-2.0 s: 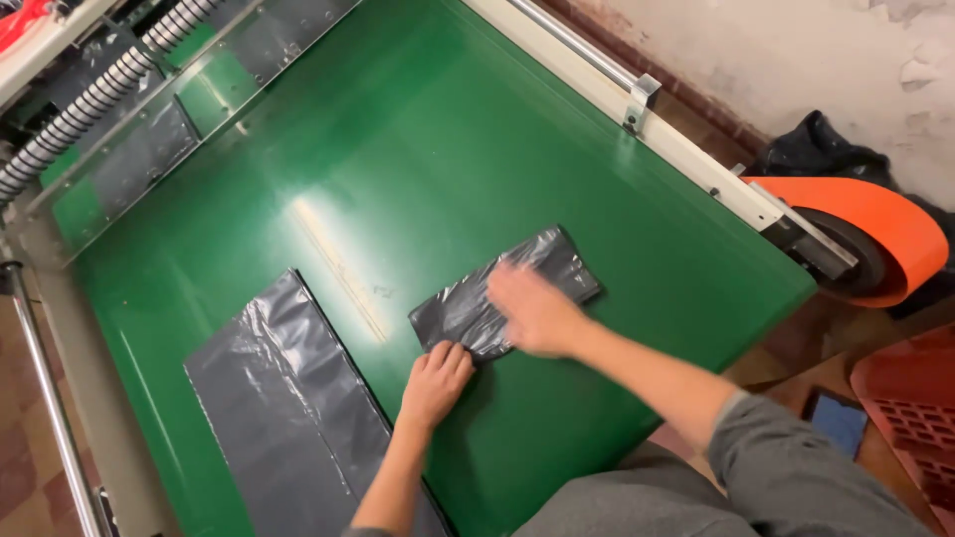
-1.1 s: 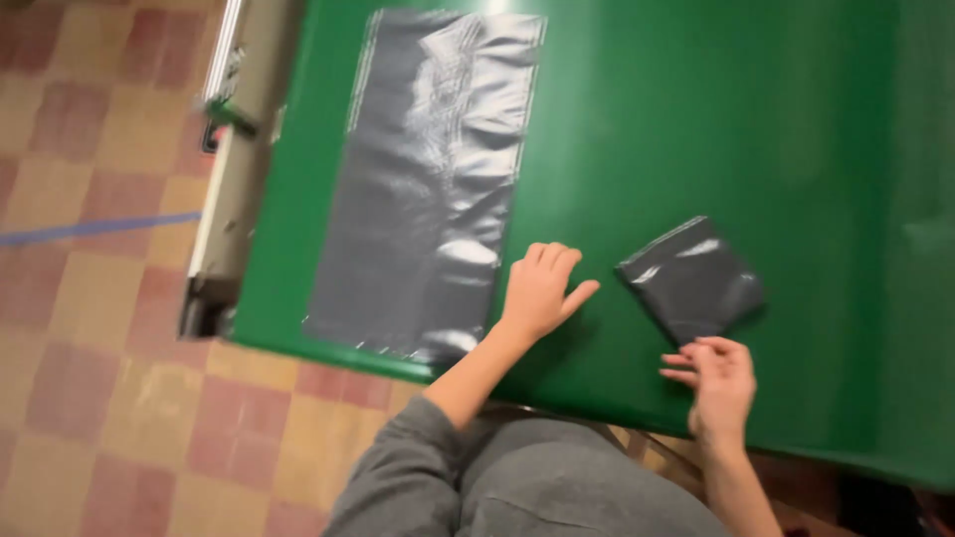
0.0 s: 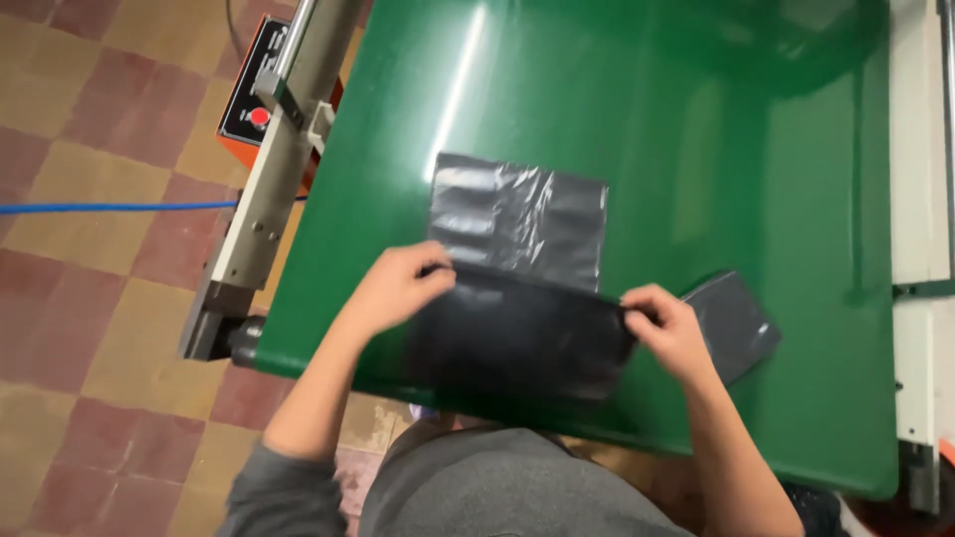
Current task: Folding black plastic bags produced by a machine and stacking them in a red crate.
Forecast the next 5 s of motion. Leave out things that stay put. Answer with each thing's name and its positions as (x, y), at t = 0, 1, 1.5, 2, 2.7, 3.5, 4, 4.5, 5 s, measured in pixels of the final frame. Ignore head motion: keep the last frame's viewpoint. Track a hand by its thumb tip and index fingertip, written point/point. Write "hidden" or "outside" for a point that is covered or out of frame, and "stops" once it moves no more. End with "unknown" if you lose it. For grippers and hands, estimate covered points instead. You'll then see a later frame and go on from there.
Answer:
black plastic bag: (731, 325) (731, 325) (731, 325) (731, 325) (731, 325) (722, 313) (923, 475) outside outside
black plastic bag: (518, 283) (505, 289) (505, 302) (547, 313) (626, 333) (664, 288) (811, 394) outside outside
left hand: (449, 278)/(447, 269) (407, 214)/(460, 227) (440, 332)/(437, 297) (528, 284)/(508, 309) (657, 315)/(651, 303) (722, 288)/(705, 259) (915, 455)/(948, 448) outside outside
right hand: (630, 317)/(625, 308) (586, 256)/(586, 247) (563, 346)/(560, 333) (534, 377)/(523, 357) (665, 371)/(693, 365) (750, 335)/(798, 330) (918, 489)/outside outside outside

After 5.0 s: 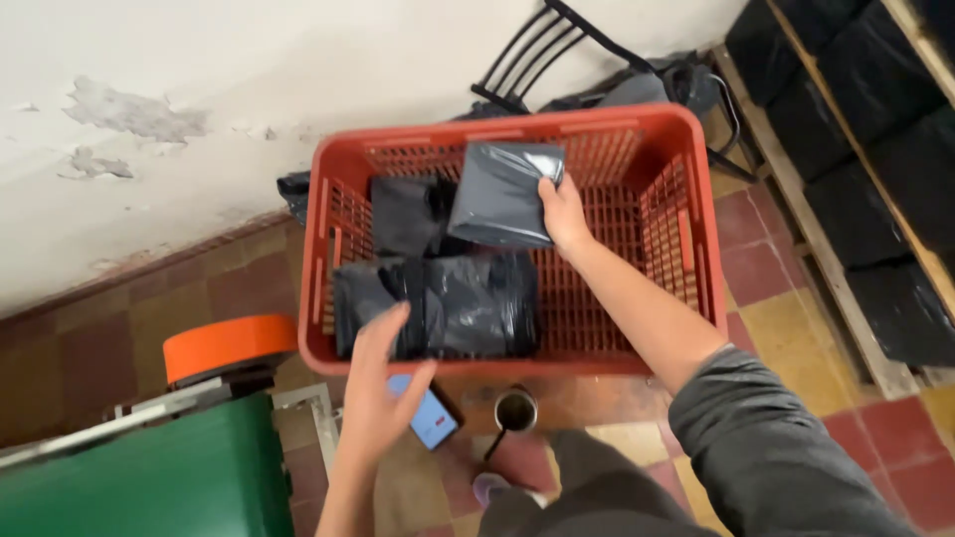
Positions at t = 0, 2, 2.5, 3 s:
metal mate cup with straw: (515, 410) (517, 391) outside outside
right hand: (542, 179)/(537, 168) (516, 425)/(553, 381) outside outside

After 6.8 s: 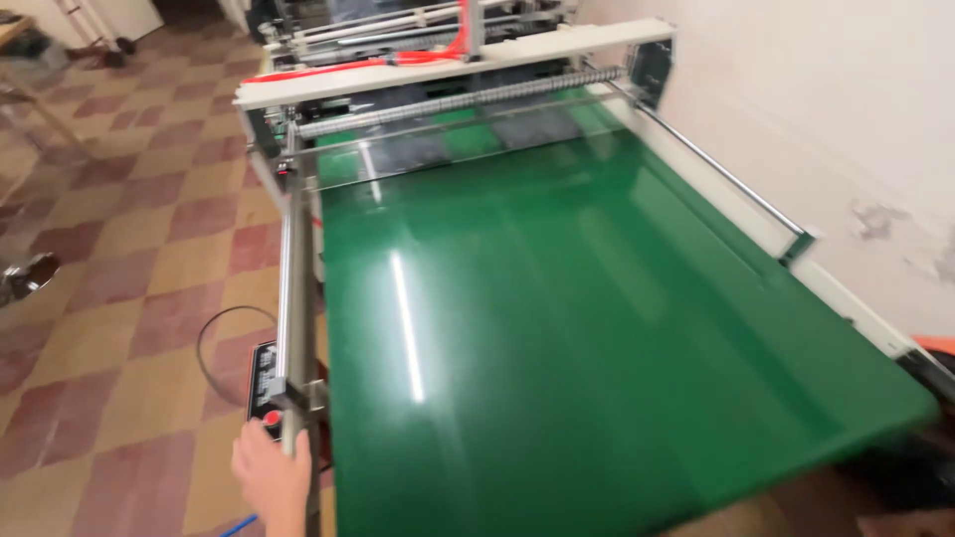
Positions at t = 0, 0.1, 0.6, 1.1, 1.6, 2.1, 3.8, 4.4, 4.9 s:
left hand: (309, 434)/(262, 425) (360, 462)/(321, 448) outside outside/(754, 517) outside/(623, 496) (527, 504)/(590, 501) unknown
right hand: outside outside outside (723, 507)/(650, 517) (650, 472)/(600, 473) (581, 528)/(587, 536) unknown

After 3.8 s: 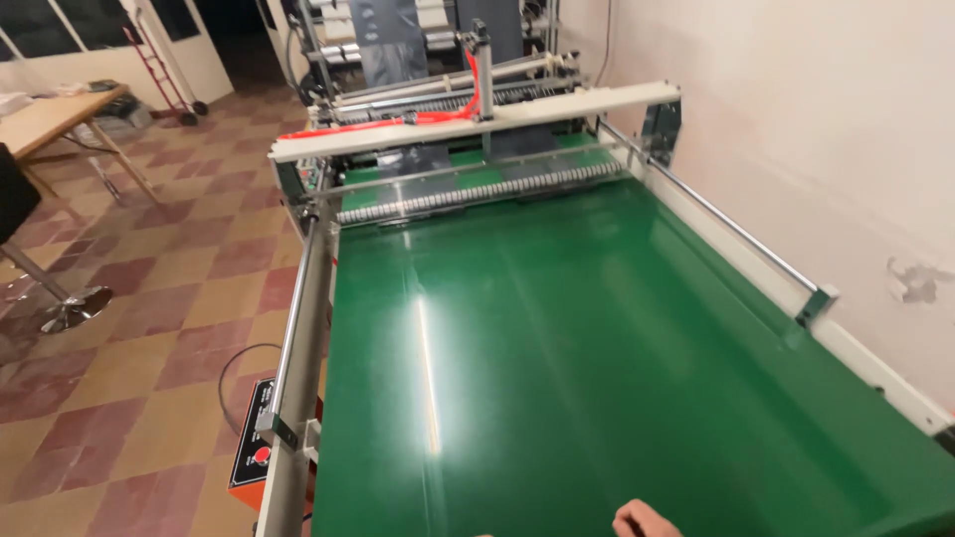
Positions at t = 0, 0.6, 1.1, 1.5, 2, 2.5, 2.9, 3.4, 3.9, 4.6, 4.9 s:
black plastic bag: hidden (380, 245) (380, 245) (380, 245) (439, 367) (476, 287) (494, 351) (491, 330) (486, 377) (492, 421) (496, 435)

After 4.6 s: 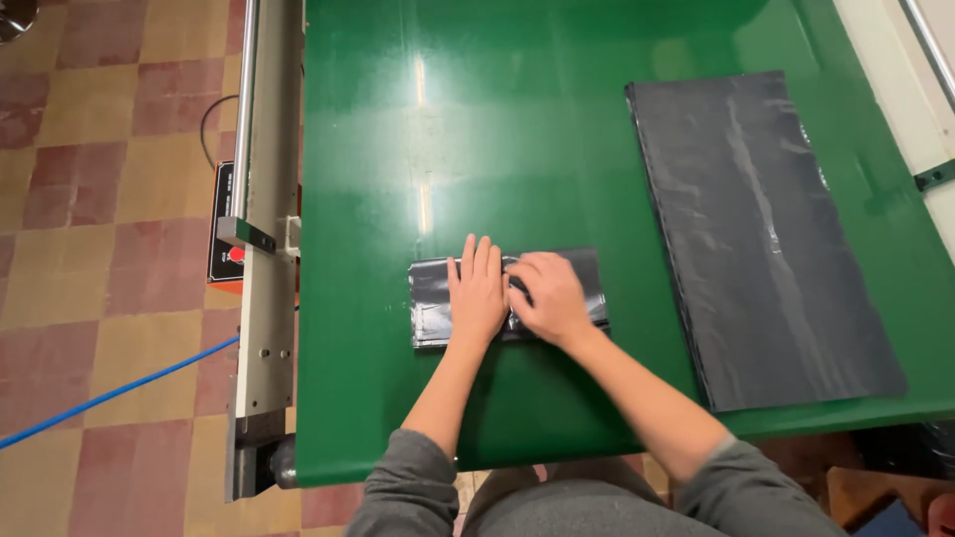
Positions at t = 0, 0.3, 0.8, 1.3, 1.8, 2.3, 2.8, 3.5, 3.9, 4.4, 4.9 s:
black plastic bag: (507, 298) (507, 299) (516, 331) (545, 320) (502, 325) stops
black plastic bag: (758, 242) (758, 242) (758, 242) (758, 242) (770, 250) (839, 259) (743, 249) (776, 257) (756, 292) (751, 294) (764, 297)
left hand: (506, 277)/(494, 248) (492, 288)/(468, 247) (491, 377)/(482, 368) (501, 307)/(485, 307) (726, 411)/(727, 376) (730, 399)/(734, 384) (656, 181)/(639, 176) (660, 233)/(686, 237) (646, 270)/(639, 264) (727, 304)/(718, 256) (674, 355)/(668, 346)
right hand: (510, 295)/(513, 275) (492, 298)/(507, 248) (507, 399)/(494, 372) (578, 333)/(568, 335) (843, 352)/(892, 357) (933, 364)/(928, 345) (842, 170)/(802, 191) (826, 229)/(834, 217) (820, 335)/(822, 321) (719, 289)/(729, 247) (726, 367)/(727, 315)

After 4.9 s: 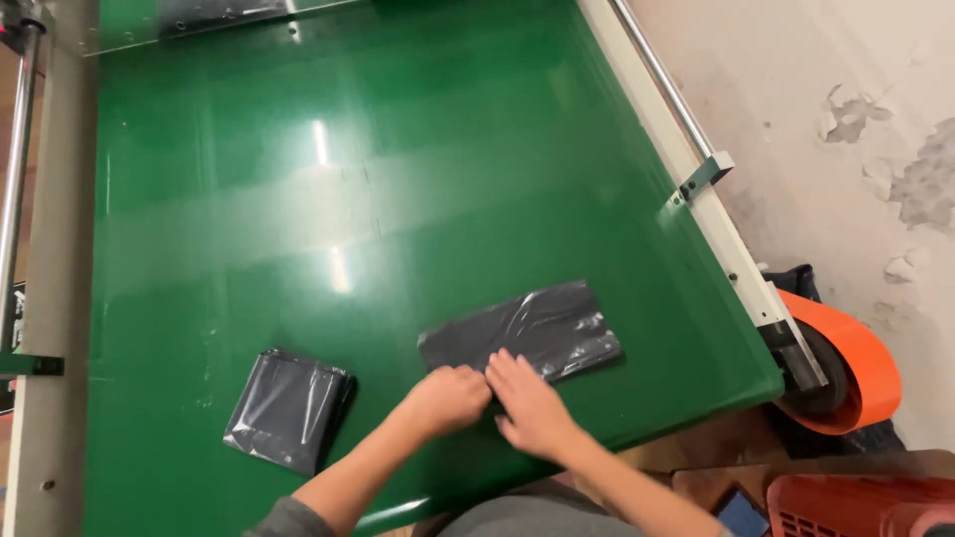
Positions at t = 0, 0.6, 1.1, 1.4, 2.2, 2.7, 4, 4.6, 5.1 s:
black plastic bag: (289, 410) (289, 410) (289, 410) (289, 410) (301, 438) outside hidden hidden hidden
black plastic bag: (522, 337) (542, 344) (555, 347) (559, 355) (310, 424) (609, 526) hidden hidden hidden
black plastic bag: hidden hidden hidden hidden hidden hidden (226, 353) (248, 373) (291, 352)
left hand: (473, 403)/(470, 394) (507, 328)/(491, 336) (517, 327)/(498, 318) (504, 347)/(493, 335) (290, 403)/(265, 396) (552, 531)/(547, 499) (329, 525)/(282, 475) outside (188, 311)/(183, 306)
right hand: (504, 411)/(493, 361) (571, 363)/(555, 355) (575, 365)/(562, 356) (577, 364)/(573, 353) (306, 431)/(336, 376) outside/(692, 536) (347, 497)/(330, 449) (367, 488)/(355, 476) (348, 288)/(356, 274)

